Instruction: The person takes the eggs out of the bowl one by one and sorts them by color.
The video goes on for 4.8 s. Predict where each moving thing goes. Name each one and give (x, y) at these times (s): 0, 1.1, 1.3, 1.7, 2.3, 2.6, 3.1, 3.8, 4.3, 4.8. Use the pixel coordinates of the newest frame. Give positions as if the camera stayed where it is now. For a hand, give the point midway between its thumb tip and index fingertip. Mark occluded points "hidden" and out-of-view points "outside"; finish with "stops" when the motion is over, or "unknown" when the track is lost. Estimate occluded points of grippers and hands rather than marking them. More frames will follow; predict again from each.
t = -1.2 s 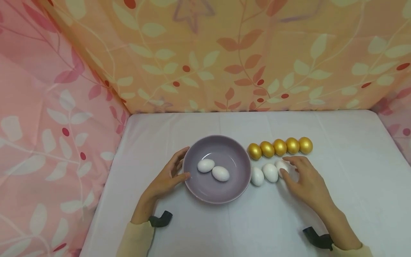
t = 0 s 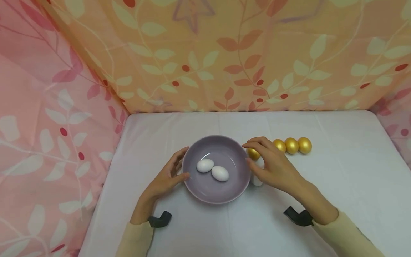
white egg: (220, 173) (220, 173) (217, 172) (216, 173) (217, 175) (217, 174) (221, 174) (230, 167) (234, 164) (246, 165)
right hand: (245, 155) (210, 168) (210, 171) (212, 176) (214, 178) (215, 178) (217, 177) (227, 169) (234, 166) (246, 167)

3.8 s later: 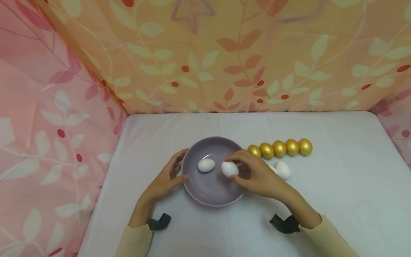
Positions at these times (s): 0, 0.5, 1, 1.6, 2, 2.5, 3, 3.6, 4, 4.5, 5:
white egg: (230, 169) (235, 166) (247, 167) (263, 165) (277, 162) (291, 162) (299, 164) (298, 167) (298, 168) (296, 167) (295, 165)
right hand: (227, 171) (234, 168) (246, 168) (264, 167) (278, 165) (290, 165) (298, 164) (297, 167) (296, 168) (296, 167) (292, 161)

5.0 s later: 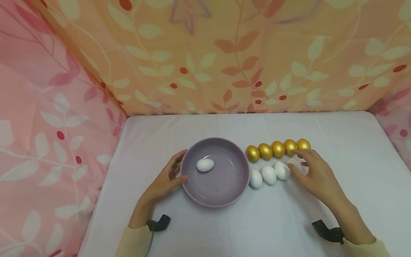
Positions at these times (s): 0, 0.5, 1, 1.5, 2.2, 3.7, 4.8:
white egg: (205, 165) (205, 165) (205, 165) (205, 165) (205, 165) (202, 166) (209, 157)
right hand: (291, 161) (271, 156) (248, 157) (227, 156) (209, 155) (200, 168) (208, 158)

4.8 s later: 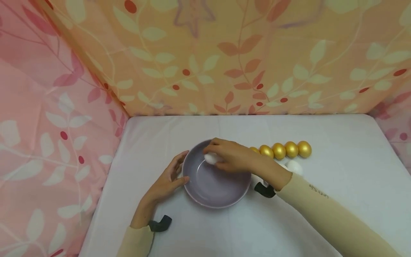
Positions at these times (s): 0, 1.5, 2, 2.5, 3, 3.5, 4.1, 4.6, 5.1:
white egg: (211, 158) (265, 157) (284, 158) (302, 161) (311, 165) (311, 168) stops
right hand: (210, 159) (265, 160) (286, 161) (303, 163) (311, 165) (311, 167) (309, 170) (312, 167) (315, 165)

